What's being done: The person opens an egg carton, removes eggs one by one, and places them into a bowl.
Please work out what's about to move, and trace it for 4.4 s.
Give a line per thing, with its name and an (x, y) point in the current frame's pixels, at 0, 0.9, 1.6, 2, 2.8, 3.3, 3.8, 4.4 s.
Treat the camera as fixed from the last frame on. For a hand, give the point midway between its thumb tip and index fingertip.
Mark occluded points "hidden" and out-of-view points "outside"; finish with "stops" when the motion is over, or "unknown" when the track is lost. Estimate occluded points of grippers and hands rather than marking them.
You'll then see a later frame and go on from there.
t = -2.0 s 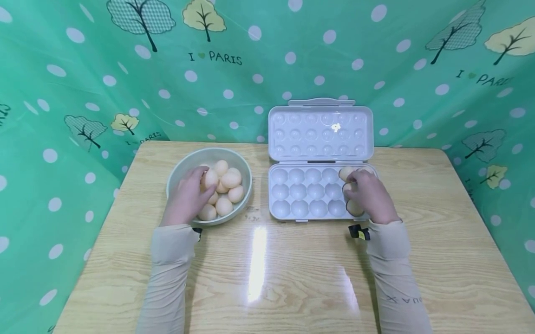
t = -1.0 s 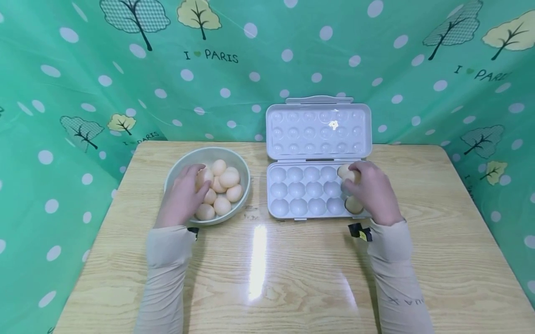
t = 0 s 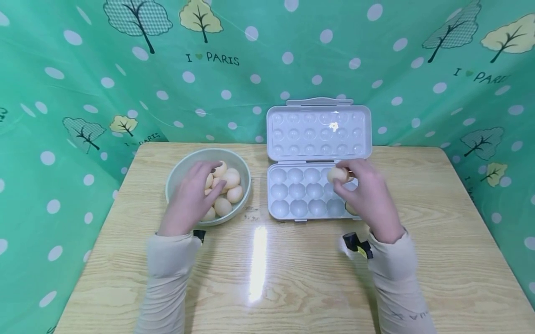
pale brown egg: (338, 175) (301, 188) (286, 193) (280, 196) (275, 197) (275, 197) (262, 190) (240, 180)
left hand: (218, 174) (242, 183) (260, 190) (265, 194) (273, 200) (273, 201) (259, 192) (238, 183)
right hand: (337, 176) (301, 189) (284, 195) (278, 196) (274, 196) (273, 196) (288, 185) (320, 171)

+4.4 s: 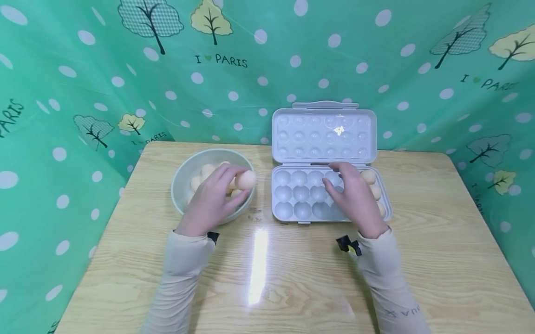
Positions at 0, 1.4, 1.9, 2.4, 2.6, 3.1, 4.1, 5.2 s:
pale brown egg: (246, 180) (225, 176) (223, 181) (221, 182) (222, 185) (224, 187) (224, 193) (224, 193)
pale brown egg: (375, 191) (375, 191) (375, 191) (370, 190) (369, 191) (370, 190) (361, 183) (331, 185)
left hand: (244, 183) (221, 175) (218, 180) (216, 181) (216, 183) (216, 183) (223, 179) (246, 185)
right hand: (325, 173) (358, 185) (365, 187) (367, 189) (368, 190) (367, 189) (360, 182) (326, 185)

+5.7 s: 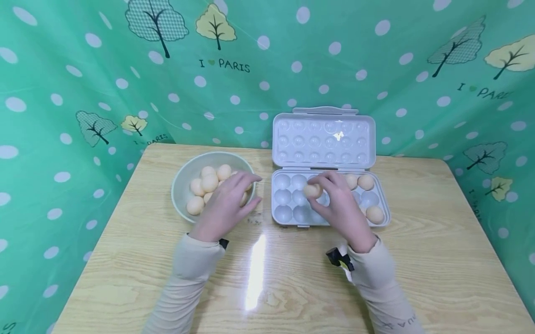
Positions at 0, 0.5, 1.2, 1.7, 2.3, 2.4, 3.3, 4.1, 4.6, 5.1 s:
pale brown egg: (313, 191) (294, 197) (285, 200) (284, 200) (280, 198) (276, 196) (245, 179) (232, 172) (222, 173) (221, 176)
left hand: (257, 190) (267, 196) (278, 204) (280, 204) (276, 200) (273, 198) (242, 181) (227, 176) (218, 175) (216, 178)
right hand: (307, 193) (290, 199) (281, 201) (279, 201) (284, 199) (287, 196) (331, 175) (344, 176) (352, 178) (354, 182)

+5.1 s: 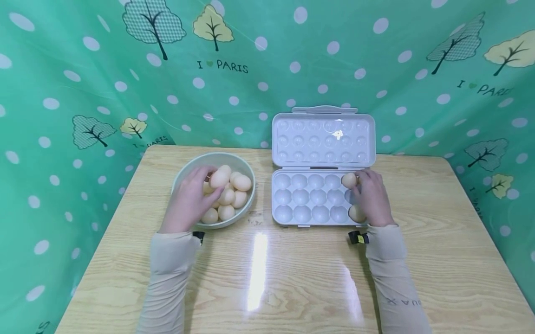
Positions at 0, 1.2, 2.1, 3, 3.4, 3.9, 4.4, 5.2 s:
pale brown egg: (220, 177) (215, 186) (214, 186) stops
pale brown egg: (349, 180) (349, 180) (349, 180) (342, 174) (331, 175) (309, 181) (295, 191) (284, 198)
left hand: (216, 179) (209, 185) (209, 183) (220, 181) (231, 182) (248, 187) (258, 191) (269, 196)
right hand: (354, 182) (347, 180) (347, 180) (342, 174) (328, 175) (307, 182) (292, 191) (281, 199)

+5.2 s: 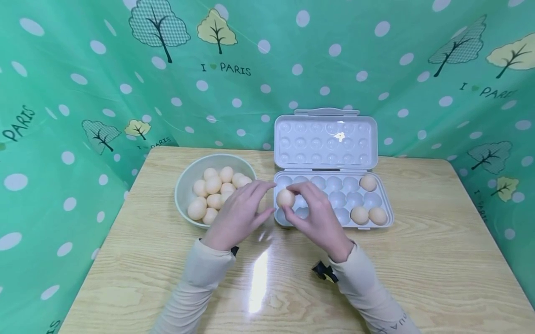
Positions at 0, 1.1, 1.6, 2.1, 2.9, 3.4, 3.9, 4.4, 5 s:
pale brown egg: (286, 199) (280, 202) (277, 201) (262, 192) (243, 184) (235, 181) (225, 180) (221, 183) (220, 185)
left hand: (272, 197) (277, 204) (274, 203) (258, 194) (239, 185) (231, 182) (222, 181) (218, 183) (216, 185)
right hand: (283, 200) (278, 203) (279, 203) (296, 190) (334, 175) (346, 175) (353, 178) (360, 183) (361, 185)

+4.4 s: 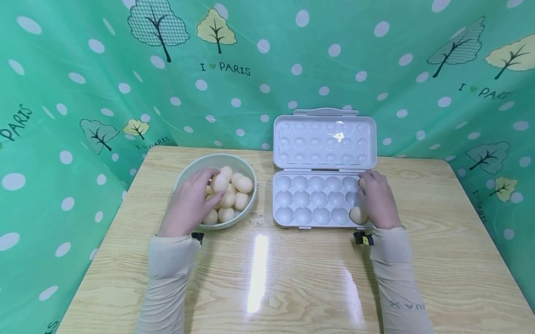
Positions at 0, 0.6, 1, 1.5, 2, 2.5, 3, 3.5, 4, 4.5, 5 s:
pale brown egg: (220, 183) (219, 185) (218, 186) (226, 179) (232, 168) stops
pale brown egg: (363, 183) (362, 183) (363, 183) (365, 181) (365, 181) (365, 181) (368, 180) (367, 174) (357, 172) (341, 173) (327, 180)
left hand: (217, 183) (215, 184) (215, 185) (217, 184) (217, 184) (218, 184) (217, 183) (224, 182) (232, 184) (244, 187) (249, 189)
right hand: (359, 183) (360, 185) (362, 185) (366, 182) (365, 181) (363, 180) (365, 178) (363, 173) (354, 172) (338, 174) (323, 179)

